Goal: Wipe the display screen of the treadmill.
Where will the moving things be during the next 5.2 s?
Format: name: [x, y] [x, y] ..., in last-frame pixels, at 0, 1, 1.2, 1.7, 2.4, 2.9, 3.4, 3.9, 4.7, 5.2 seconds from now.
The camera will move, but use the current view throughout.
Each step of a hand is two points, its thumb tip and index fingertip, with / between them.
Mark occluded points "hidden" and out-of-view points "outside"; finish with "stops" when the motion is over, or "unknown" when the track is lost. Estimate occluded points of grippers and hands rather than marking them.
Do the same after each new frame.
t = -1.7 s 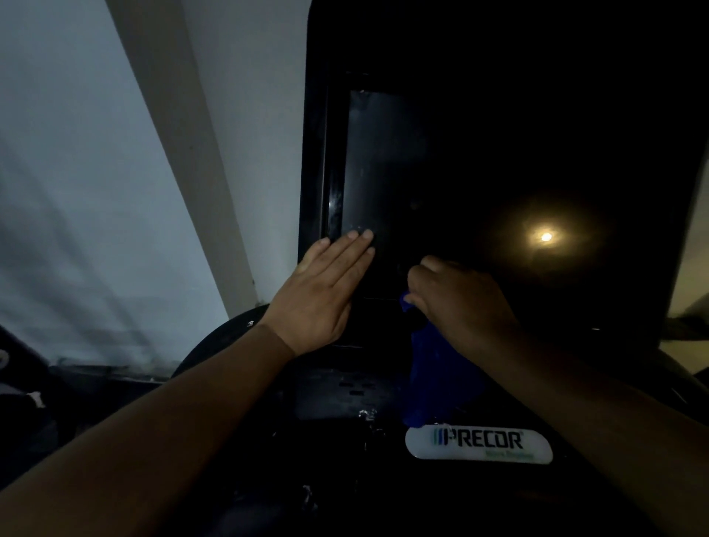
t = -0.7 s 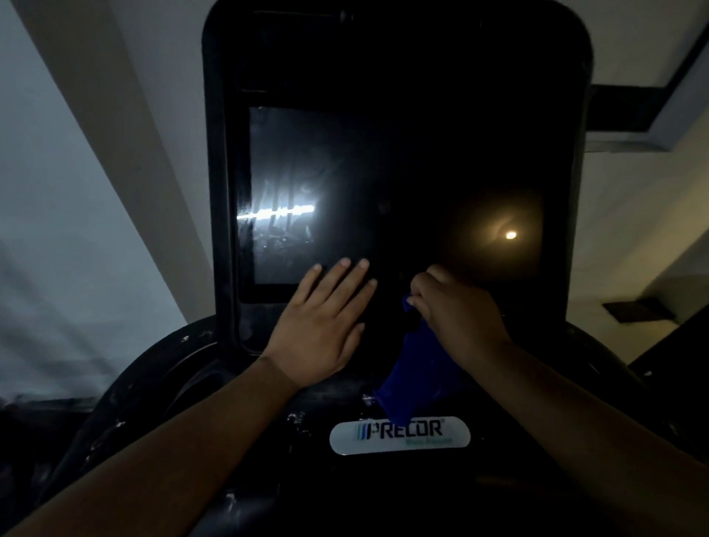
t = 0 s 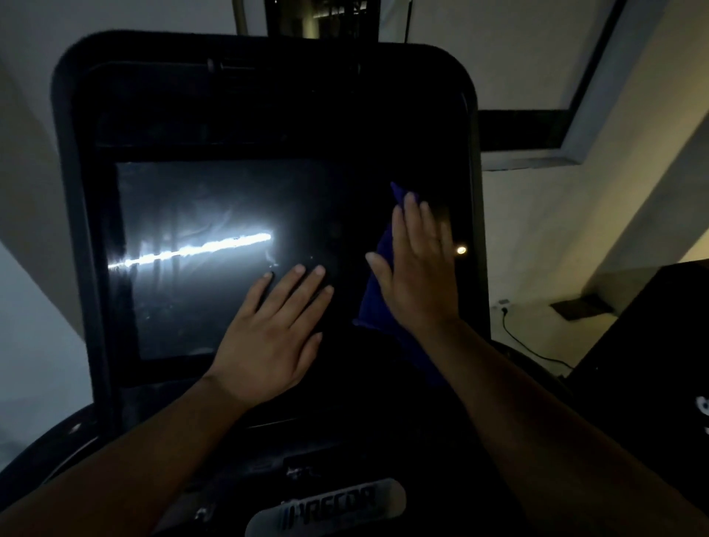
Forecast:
blue cleaning cloth: [388, 293] [357, 228] [344, 236] [348, 184] [193, 210] [163, 238] [174, 173] [166, 248] [355, 354] [433, 359]
left hand: [314, 332]/[321, 286] [304, 212]/[296, 163] [305, 211]/[296, 160] [305, 213]/[297, 163] [93, 193]/[75, 137] [86, 192]/[68, 138] [84, 194]/[74, 141] [101, 229]/[75, 166] [157, 306]/[130, 248] [300, 408]/[296, 349]
right hand: [371, 252]/[401, 208] [375, 180]/[367, 133] [359, 189]/[360, 146] [318, 191]/[325, 140] [151, 239]/[148, 180] [144, 253]/[135, 207] [174, 158]/[167, 146] [170, 278]/[141, 246] [350, 342]/[370, 307] [409, 341]/[437, 312]

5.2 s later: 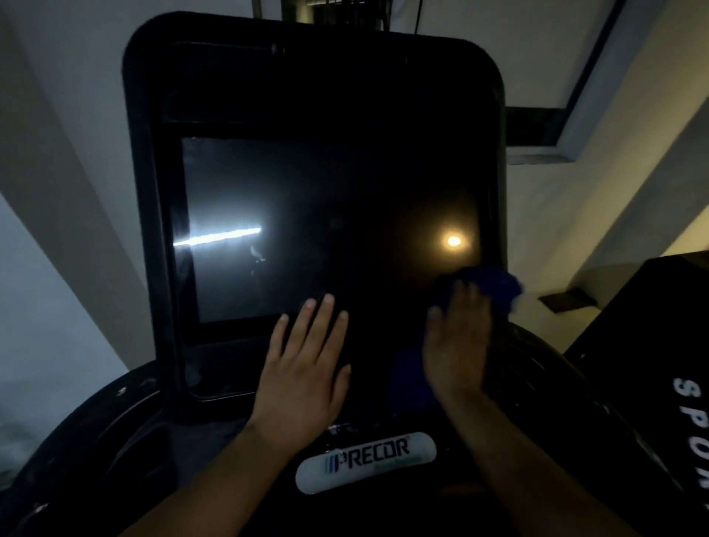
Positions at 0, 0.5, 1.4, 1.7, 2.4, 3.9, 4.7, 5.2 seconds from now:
blue cleaning cloth: [460, 327] [435, 370] [453, 221] [449, 180] [467, 302] [461, 87] [477, 176] [486, 221]
left hand: [344, 367]/[339, 315] [389, 372]/[385, 329] [383, 296]/[384, 264] [383, 294]/[384, 262] [393, 314]/[397, 282] [430, 199]/[433, 167] [423, 200]/[424, 168] [418, 207]/[419, 175]
right hand: [439, 310]/[463, 286] [446, 351]/[439, 316] [440, 216]/[446, 184] [432, 180]/[439, 148] [454, 321]/[448, 277] [469, 48]/[465, 39] [490, 135]/[501, 127] [495, 182]/[494, 184]

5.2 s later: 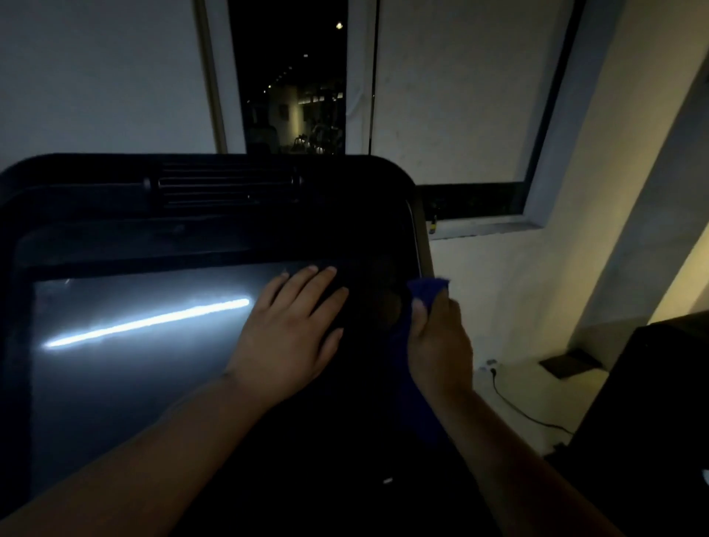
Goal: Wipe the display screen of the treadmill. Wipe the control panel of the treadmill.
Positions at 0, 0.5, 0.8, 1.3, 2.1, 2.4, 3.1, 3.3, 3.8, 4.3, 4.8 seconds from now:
blue cleaning cloth: [419, 338] [433, 378] [420, 459] outside outside outside outside outside outside outside outside
left hand: [334, 330]/[336, 291] [328, 380]/[330, 338] [321, 441]/[328, 392] [283, 513]/[296, 463] outside outside outside outside outside outside outside
right hand: [419, 296]/[427, 291] [429, 378]/[427, 328] [422, 509]/[404, 448] outside outside outside outside outside outside outside outside

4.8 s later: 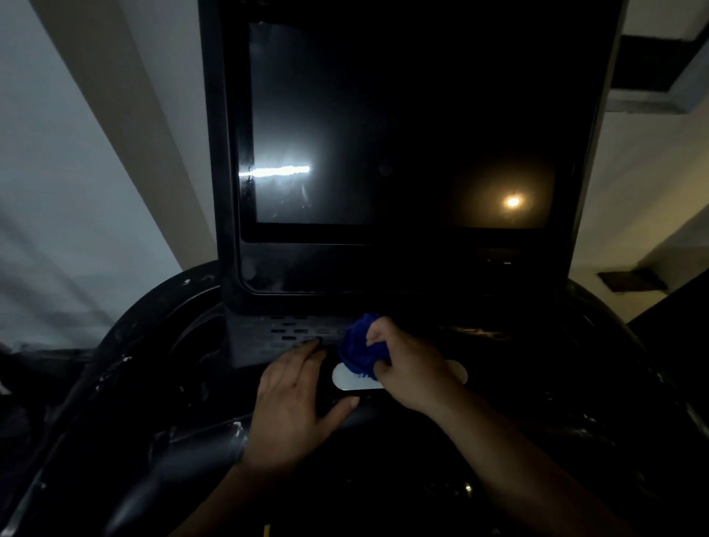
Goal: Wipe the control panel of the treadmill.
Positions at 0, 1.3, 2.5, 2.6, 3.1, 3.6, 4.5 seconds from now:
blue cleaning cloth: [362, 345] [267, 374] [248, 371] [264, 382] [278, 382] [312, 386] [437, 391]
left hand: [353, 395]/[324, 354] [279, 416]/[241, 371] [271, 424]/[236, 371] [271, 426]/[237, 365] [250, 453]/[223, 385] [242, 439]/[249, 382] [412, 442]/[399, 377]
right hand: [376, 363]/[364, 338] [293, 367]/[270, 373] [258, 372]/[263, 369] [267, 378]/[294, 380] [274, 403]/[270, 375] [325, 414]/[316, 403] [450, 405]/[432, 379]

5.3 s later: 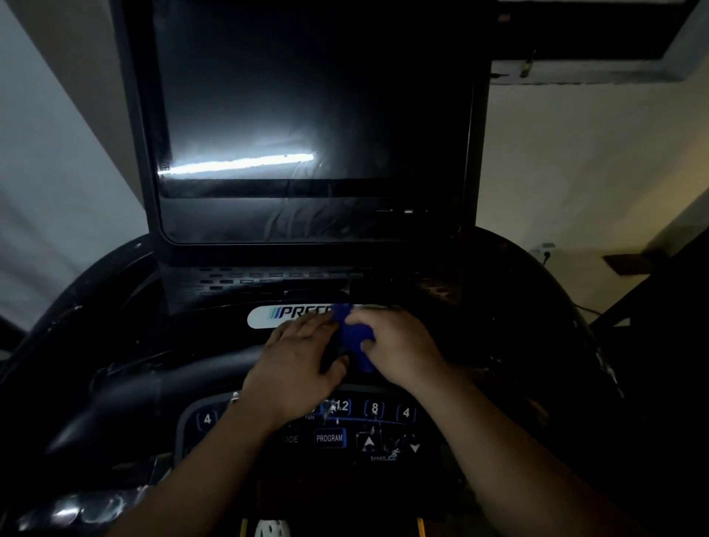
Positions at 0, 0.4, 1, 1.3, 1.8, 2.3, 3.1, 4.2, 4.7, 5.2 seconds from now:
blue cleaning cloth: [352, 335] [341, 311] [344, 311] [288, 303] [296, 314] [328, 305] [279, 310] [310, 311] [319, 298] [320, 321]
left hand: [347, 356]/[340, 315] [345, 355]/[339, 314] [345, 369]/[336, 352] [277, 342]/[278, 314] [268, 334]/[262, 303] stops
right hand: [368, 341]/[345, 320] [330, 300]/[340, 287] [326, 296]/[339, 291] [281, 298]/[290, 287] [280, 297]/[282, 294] [323, 306]/[335, 289] [280, 291]/[284, 278] [305, 296]/[308, 292] [334, 313]/[315, 303] [332, 327]/[314, 308]

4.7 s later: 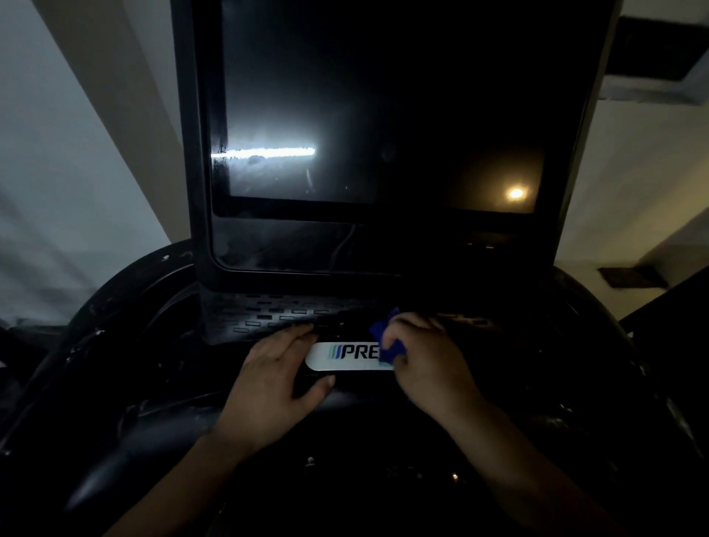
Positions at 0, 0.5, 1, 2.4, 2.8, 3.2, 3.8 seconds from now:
blue cleaning cloth: [387, 338] [389, 365] [401, 349] [334, 324] [390, 333] [331, 347] [330, 341]
left hand: [331, 376]/[318, 335] [331, 379]/[318, 338] [334, 377]/[324, 335] [339, 380]/[323, 332] [339, 379]/[323, 332] [335, 380]/[314, 330] [341, 386]/[308, 313]
right hand: [404, 356]/[385, 344] [402, 372]/[382, 350] [403, 368]/[387, 342] [330, 322]/[333, 316] [384, 334]/[391, 317] [330, 350]/[321, 331] [333, 351]/[320, 332]

